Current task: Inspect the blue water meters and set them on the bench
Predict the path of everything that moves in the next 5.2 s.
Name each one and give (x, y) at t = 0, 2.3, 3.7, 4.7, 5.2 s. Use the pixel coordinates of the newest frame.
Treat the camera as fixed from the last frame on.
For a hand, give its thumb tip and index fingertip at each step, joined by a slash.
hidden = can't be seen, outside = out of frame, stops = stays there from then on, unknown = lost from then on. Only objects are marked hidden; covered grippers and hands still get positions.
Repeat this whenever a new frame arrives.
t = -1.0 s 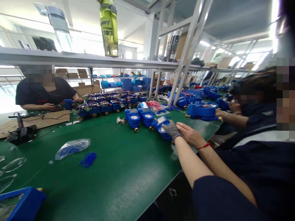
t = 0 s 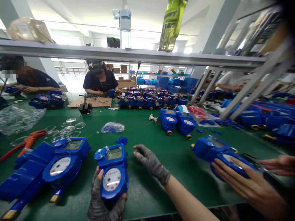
blue water meter: (113, 172) hidden hidden (117, 169) (118, 168)
right hand: (133, 154)/(131, 150) (128, 162)/(127, 163) (132, 163)/(129, 164) (131, 166)/(128, 165) (131, 169)/(128, 168)

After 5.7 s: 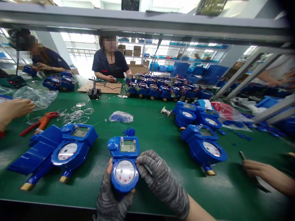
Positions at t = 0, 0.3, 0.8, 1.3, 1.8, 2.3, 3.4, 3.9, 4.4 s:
right hand: (139, 165)/(136, 164) (140, 163)/(137, 164) (141, 167)/(137, 167) (139, 163)/(138, 162) (140, 162)/(137, 162) (139, 160)/(137, 162) (135, 140)/(133, 138) (135, 138)/(134, 137) (142, 143)/(141, 144)

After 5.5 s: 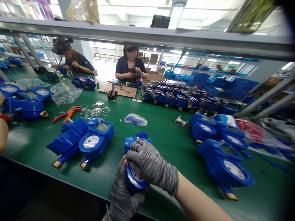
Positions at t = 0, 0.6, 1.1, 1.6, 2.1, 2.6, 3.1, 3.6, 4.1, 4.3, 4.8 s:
blue water meter: (137, 165) (136, 161) (132, 158) (132, 158) (132, 158) (132, 159) (133, 159) (129, 162) (134, 164) stops
left hand: (140, 184)/(124, 161) (139, 184)/(123, 159) (134, 177)/(115, 156) (130, 175)/(117, 152) (134, 174)/(119, 153) (134, 176)/(120, 155) (134, 174)/(120, 154) (124, 171)/(117, 154) (118, 157)/(119, 149) (119, 153)/(121, 146) (120, 153)/(122, 146)
right hand: (127, 162)/(127, 159) (127, 171)/(126, 164) (148, 141)/(148, 140) (152, 146)/(152, 148) (154, 149)/(153, 151) (153, 156)/(152, 159) (152, 152)/(150, 150) (154, 170)/(149, 159) (149, 139)/(147, 138) (148, 138)/(146, 137) (154, 146)/(153, 147)

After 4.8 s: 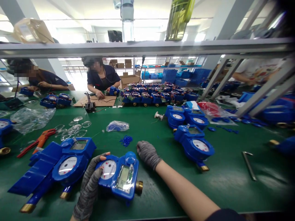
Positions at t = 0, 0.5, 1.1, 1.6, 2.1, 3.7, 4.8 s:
blue water meter: (73, 160) (73, 160) (73, 160) (73, 160) (73, 160) (45, 151) (54, 147)
blue water meter: (117, 174) (117, 177) (116, 179) (117, 179) (118, 177) (73, 144) (72, 145)
blue water meter with lid: (37, 172) (37, 172) (37, 172) (37, 172) (37, 172) (24, 147) hidden
left hand: (101, 167)/(103, 159) (104, 164)/(102, 156) (104, 163)/(102, 157) (104, 163)/(102, 158) (101, 168)/(104, 161) (45, 155)/(39, 150) unknown
right hand: (139, 147)/(138, 148) (141, 151)/(140, 152) (142, 174)/(139, 174) (138, 172)/(136, 169) (133, 170)/(132, 166) (74, 142)/(91, 130) (195, 140)/(198, 130)

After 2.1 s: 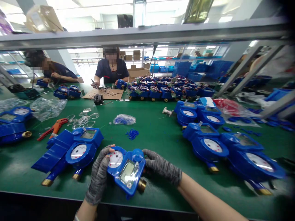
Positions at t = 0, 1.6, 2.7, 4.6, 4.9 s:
blue water meter: (83, 147) (58, 137) (66, 135) stops
blue water meter: (124, 167) (82, 134) stops
blue water meter: (207, 143) (207, 143) (202, 142) (149, 156) (149, 156)
blue water meter with lid: (55, 153) (41, 133) hidden (47, 135) (47, 135)
left hand: (107, 157)/(110, 151) (58, 141)/(54, 136) unknown
right hand: (138, 162)/(138, 159) (83, 131)/(98, 122) (208, 138)/(212, 128) unknown

